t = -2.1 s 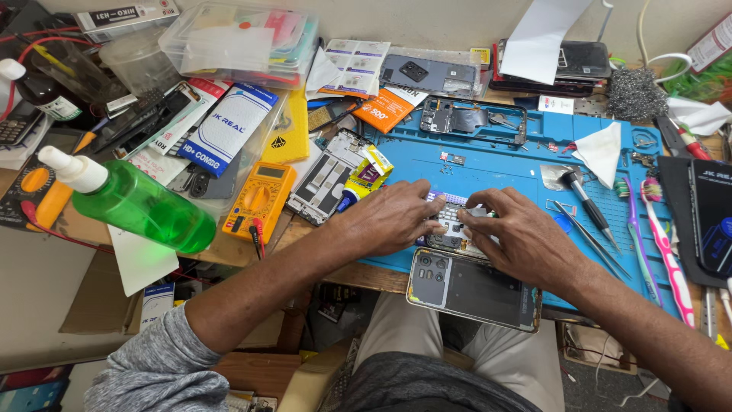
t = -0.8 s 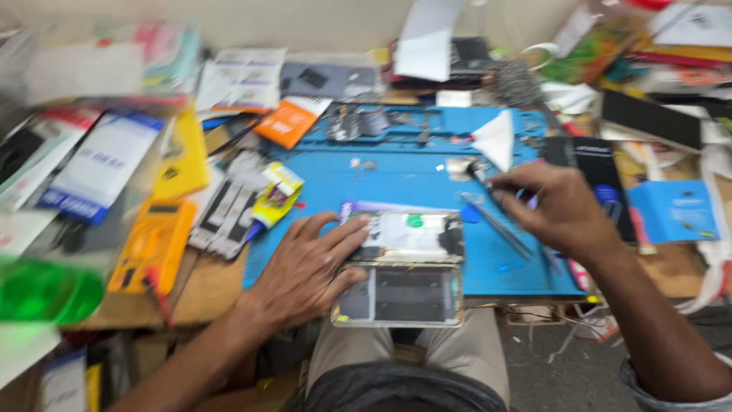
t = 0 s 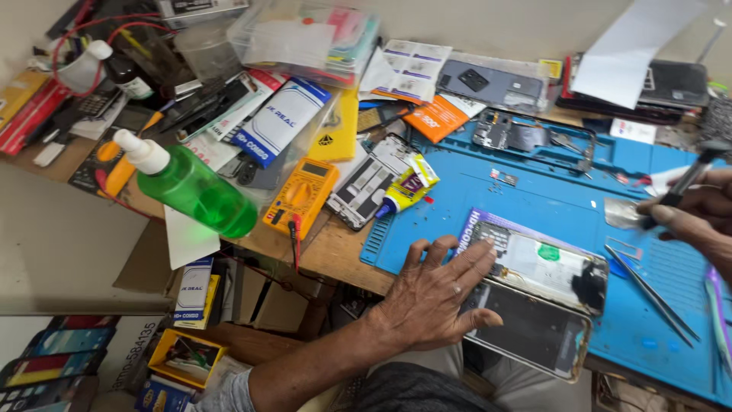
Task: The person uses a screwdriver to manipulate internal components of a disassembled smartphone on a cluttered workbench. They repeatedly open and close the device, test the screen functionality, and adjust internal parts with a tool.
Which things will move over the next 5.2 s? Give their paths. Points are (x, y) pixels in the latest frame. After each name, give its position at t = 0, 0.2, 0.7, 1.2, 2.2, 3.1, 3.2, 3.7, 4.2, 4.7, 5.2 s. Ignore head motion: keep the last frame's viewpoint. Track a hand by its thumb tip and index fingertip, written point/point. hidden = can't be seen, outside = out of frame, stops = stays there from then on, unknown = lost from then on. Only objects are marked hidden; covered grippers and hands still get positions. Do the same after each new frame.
black precision screwdriver: (677, 190) (537, 171) (460, 170) (457, 177) (565, 214) (559, 218) (559, 218) (559, 219) (539, 226) (530, 231) (517, 231)
smartphone with loose gold back cover: (535, 280) (528, 273) (514, 274) (514, 274) (528, 269) (528, 271) (528, 271) (528, 272) (525, 272) (522, 273) (523, 277)
left hand: (498, 322)/(486, 254) (495, 327)/(486, 256) (493, 330)/(485, 262) (491, 331)/(484, 265) (495, 318)/(486, 258) (495, 321)/(487, 262) (496, 321)/(486, 261) (496, 321)/(486, 262) (496, 321)/(488, 262) (484, 314)/(489, 263) (482, 310)/(492, 267)
right hand: (635, 214)/(644, 185) (529, 194)/(561, 131) (458, 191)/(475, 133) (455, 198)/(471, 139) (559, 219)/(608, 169) (554, 225)/(599, 176) (555, 225)/(599, 176) (555, 227)/(600, 178) (528, 246)/(551, 192) (517, 237)/(525, 195) (514, 244)/(510, 196)

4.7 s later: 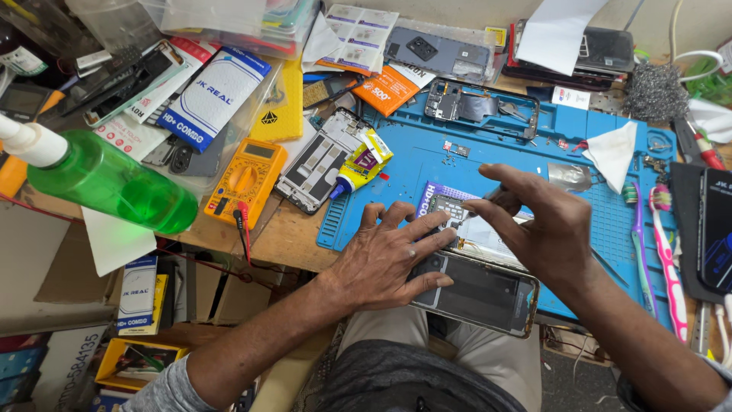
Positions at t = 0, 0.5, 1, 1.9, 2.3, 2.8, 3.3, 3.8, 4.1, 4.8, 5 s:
black precision screwdriver: (486, 203) (473, 203) (478, 205) (485, 202) (478, 201) (509, 167) (441, 156) (507, 197) (505, 199) (505, 203) (493, 221)
left hand: (446, 287)/(449, 237) (445, 283)/(452, 240) (442, 283)/(456, 238) (437, 285)/(449, 244) (440, 290)/(446, 241) (447, 296)/(443, 236) (449, 302)/(442, 238) (445, 289)/(438, 236) stops
right hand: (474, 209)/(480, 166) (472, 216)/(466, 167) (475, 216)/(476, 165) (476, 216)/(483, 165) (475, 217)/(477, 165) (481, 182)/(506, 123) (432, 166)/(448, 114) (502, 195)/(530, 147) (500, 201)/(524, 151) (497, 206)/(524, 155) (485, 235)/(501, 187)

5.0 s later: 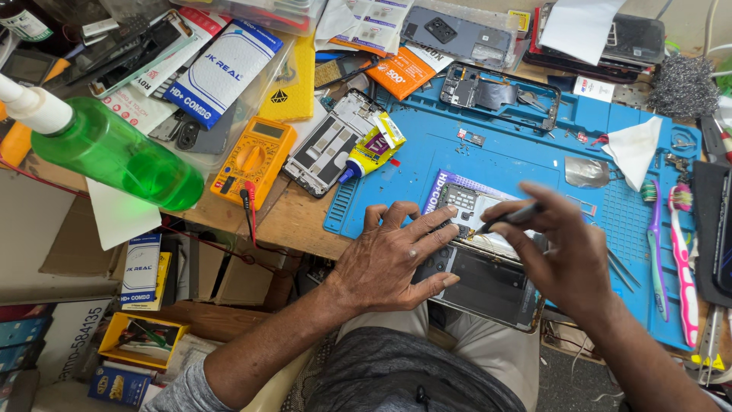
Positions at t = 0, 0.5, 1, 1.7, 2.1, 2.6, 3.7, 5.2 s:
black precision screwdriver: (510, 217) (502, 214) (483, 224) (492, 215) (480, 222) (541, 178) (436, 146) (533, 170)
left hand: (453, 285)/(450, 230) (452, 287)/(457, 235) (455, 285)/(461, 234) (453, 284)/(460, 229) (448, 278)/(461, 225) (446, 279)/(452, 226) (350, 210)/(359, 181) (460, 244)/(463, 205)
right hand: (500, 231)/(522, 182) (488, 228)/(499, 185) (484, 234)/(480, 200) (483, 232)/(487, 187) (483, 233)/(485, 188) (515, 187)/(556, 134) (433, 146)/(450, 100) (537, 167)/(563, 129)

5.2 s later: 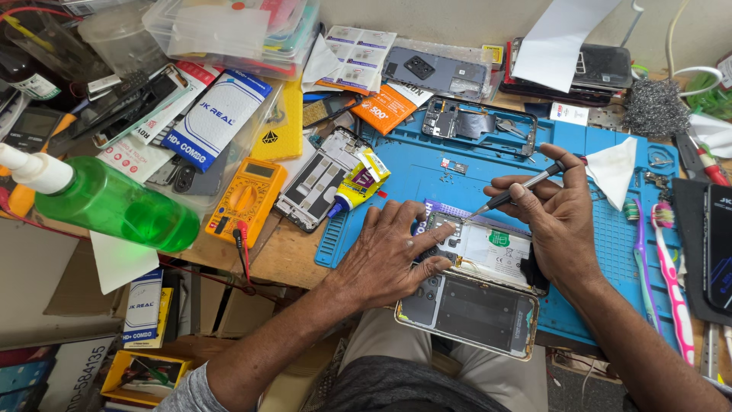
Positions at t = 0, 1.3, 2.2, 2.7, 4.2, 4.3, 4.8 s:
black precision screwdriver: (515, 191) (481, 206) (494, 202) (486, 214) (653, 271) stops
smartphone with loose gold back cover: (483, 257) (480, 259) (486, 265) (487, 277) (498, 264) (500, 264) (512, 254)
left hand: (448, 267)/(450, 228) (447, 271)/(451, 229) (447, 270)/(452, 233) (449, 273)/(454, 236) (438, 221)/(446, 178) (429, 233)/(433, 184) (446, 312)/(439, 253)
right hand: (518, 188)/(540, 151) (475, 216)/(479, 171) (473, 212)/(478, 168) (472, 218)/(471, 173) (553, 261)/(548, 236) (541, 273)/(546, 234) (527, 293)/(518, 215)

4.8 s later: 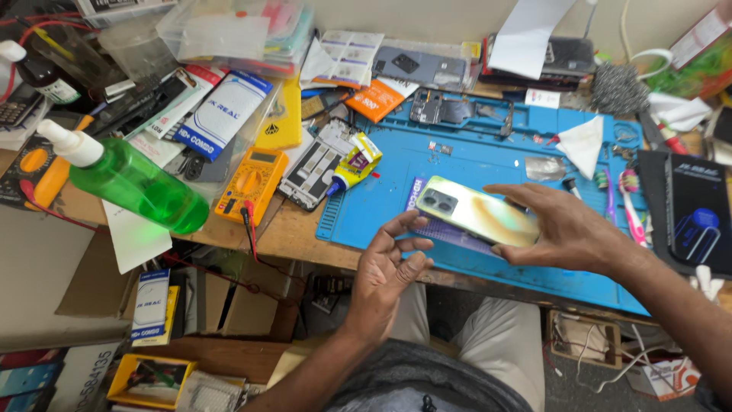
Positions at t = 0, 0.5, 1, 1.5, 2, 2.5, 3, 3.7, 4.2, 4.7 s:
smartphone with loose gold back cover: (478, 214) (489, 217) (477, 215) (479, 210) (480, 217) (461, 188) (481, 184) (490, 198) stops
left hand: (423, 258)/(417, 216) (450, 204)/(480, 203) (436, 188)/(462, 178) (456, 182)/(457, 160) (492, 197)/(448, 149) (464, 173)/(446, 149) (482, 160)/(477, 143) (485, 149)/(470, 135) (489, 153)/(472, 135) (491, 155)/(474, 137)
right hand: (498, 255)/(487, 190) (530, 247)/(490, 219) (506, 236)/(517, 200) (513, 223)/(509, 197) (507, 230)/(500, 208) (479, 230)/(473, 198) (495, 216)/(493, 185) (506, 198)/(507, 184) (505, 197)/(501, 192) (505, 200)/(501, 192)

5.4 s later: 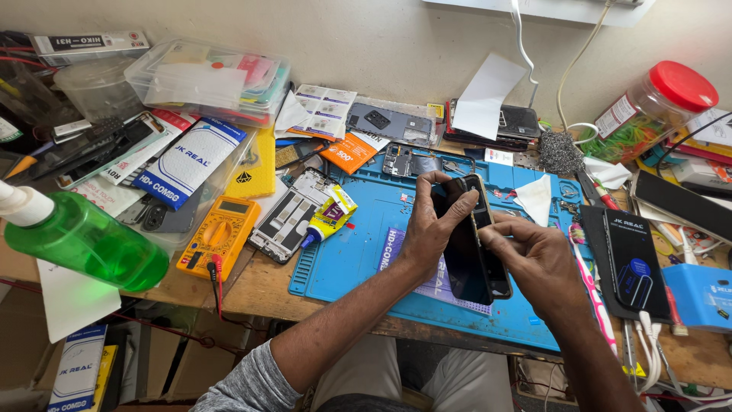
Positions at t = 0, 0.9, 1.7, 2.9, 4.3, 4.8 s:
smartphone with loose gold back cover: (470, 240) (456, 242) (457, 241) (465, 236) (384, 215) hidden
left hand: (467, 197)/(451, 183) (401, 167)/(473, 166) (413, 170)/(468, 175) (437, 160)/(491, 175) (427, 157)/(455, 155) (457, 149)/(485, 154)
right hand: (487, 237)/(479, 228) (489, 242)/(469, 232) (469, 330)/(468, 286) (502, 256)/(518, 205) (548, 374)/(554, 358) (508, 407)/(506, 383)

